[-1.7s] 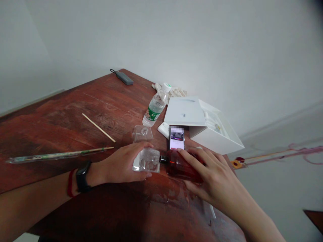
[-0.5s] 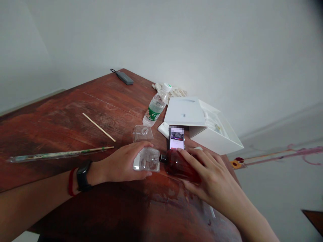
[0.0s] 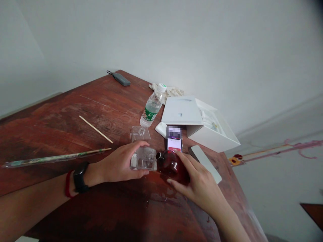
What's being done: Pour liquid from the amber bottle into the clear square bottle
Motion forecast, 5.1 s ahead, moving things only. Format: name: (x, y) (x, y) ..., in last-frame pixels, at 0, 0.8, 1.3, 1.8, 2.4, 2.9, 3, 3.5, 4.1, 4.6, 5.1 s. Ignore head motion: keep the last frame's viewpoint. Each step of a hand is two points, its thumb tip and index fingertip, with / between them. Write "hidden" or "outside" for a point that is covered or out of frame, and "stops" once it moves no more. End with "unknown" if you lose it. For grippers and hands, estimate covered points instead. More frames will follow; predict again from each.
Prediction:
amber bottle: (173, 165) (173, 172) (166, 190) (162, 199) (162, 189) (162, 187) (162, 187) (161, 185) (160, 188) (165, 180) (167, 178)
clear square bottle: (144, 159) (140, 159) (140, 157) (164, 134) (160, 132) (155, 134) stops
left hand: (148, 172)/(150, 148) (142, 170)/(148, 148) (143, 173)/(152, 149) (168, 143)/(175, 120) (163, 140)/(169, 124) (159, 142)/(163, 125) (159, 143)/(164, 126) (140, 124)/(135, 114) (129, 128)/(127, 136) (132, 128)/(131, 131) (83, 97)/(118, 106)
right hand: (173, 177)/(174, 153) (163, 199)/(175, 158) (158, 230)/(169, 170) (154, 239)/(164, 175) (157, 229)/(165, 167) (157, 224)/(166, 168) (156, 225)/(165, 168) (156, 222)/(164, 167) (154, 220)/(162, 170) (156, 205)/(168, 163) (158, 199)/(170, 162)

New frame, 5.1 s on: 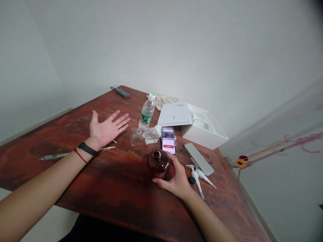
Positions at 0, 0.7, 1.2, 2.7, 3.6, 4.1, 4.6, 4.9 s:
left hand: (96, 107)/(120, 112) (116, 122)/(110, 127) (122, 120)/(121, 130) (137, 140)/(133, 127) (133, 128)/(133, 125) (134, 130)/(133, 125) (137, 137)/(135, 128) (137, 136)/(135, 128)
right hand: (152, 182)/(162, 153) (151, 183)/(161, 154) (149, 188)/(157, 155) (151, 184)/(158, 151) (152, 183)/(157, 152) (151, 182)/(158, 151) (149, 185)/(157, 152) (150, 184)/(158, 153)

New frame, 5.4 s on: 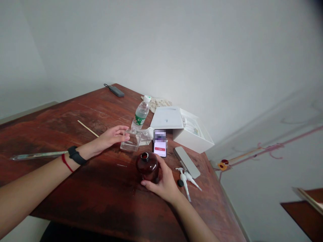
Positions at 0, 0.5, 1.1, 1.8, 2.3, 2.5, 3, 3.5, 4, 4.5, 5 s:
amber bottle: (148, 168) (148, 168) (159, 157) (158, 158) (159, 156) (160, 156) (160, 155) (160, 154) stops
clear square bottle: (130, 143) (130, 141) (134, 153) (133, 157) stops
left hand: (131, 138)/(130, 130) (131, 142)/(131, 131) (136, 160)/(139, 142) (137, 163)/(139, 146) (136, 165)/(139, 146) (137, 166)/(140, 147) (137, 168)/(140, 147) (136, 168)/(140, 147) (135, 169)/(139, 147) (133, 169)/(138, 147) (132, 168)/(138, 147)
right hand: (141, 185)/(151, 155) (141, 183)/(152, 154) (155, 166)/(164, 146) (156, 165)/(161, 147) (161, 163)/(160, 147) (162, 162)/(160, 147) (164, 161)/(159, 148) (166, 160)/(159, 147) stops

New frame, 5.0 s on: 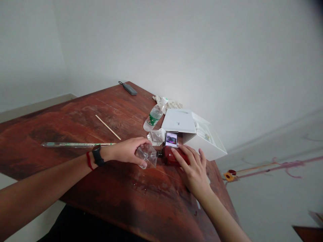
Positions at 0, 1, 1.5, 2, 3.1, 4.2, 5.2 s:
right hand: (178, 162)/(172, 149) (178, 162)/(171, 149) (178, 161)/(171, 150) (179, 162)/(171, 149) (178, 160)/(169, 148) (177, 158)/(167, 146) (176, 158)/(165, 145)

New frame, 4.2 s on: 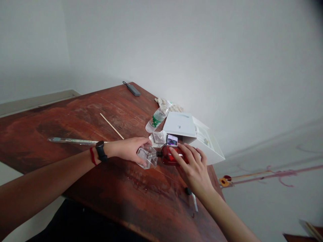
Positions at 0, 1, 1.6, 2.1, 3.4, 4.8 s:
amber bottle: (173, 155) (172, 154) (171, 154) (170, 153) (167, 150) (163, 147)
left hand: (146, 166)/(151, 148) (145, 167)/(150, 149) (144, 167)/(149, 149) (143, 167)/(148, 150) (139, 168)/(147, 149) (137, 169)/(146, 149)
right hand: (179, 160)/(170, 148) (177, 160)/(168, 147) (176, 159)/(167, 146) (174, 158)/(166, 146) (174, 154)/(160, 144) (170, 152)/(154, 142)

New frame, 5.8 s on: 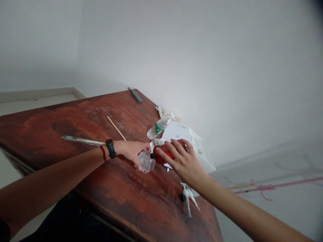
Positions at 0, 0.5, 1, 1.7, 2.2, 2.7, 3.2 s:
amber bottle: (166, 153) (166, 153) (166, 154) (167, 155) (167, 161) (165, 167) (167, 162)
left hand: (139, 172)/(148, 155) (139, 172)/(148, 155) (139, 171)/(149, 155) (140, 171)/(148, 154) (141, 171)/(148, 154) (142, 167)/(149, 152) (142, 163)/(148, 151)
right hand: (169, 158)/(157, 149) (170, 158)/(158, 149) (170, 158)/(158, 150) (172, 161)/(160, 150) (172, 168)/(167, 152) (157, 173)/(171, 160) (157, 171)/(171, 159)

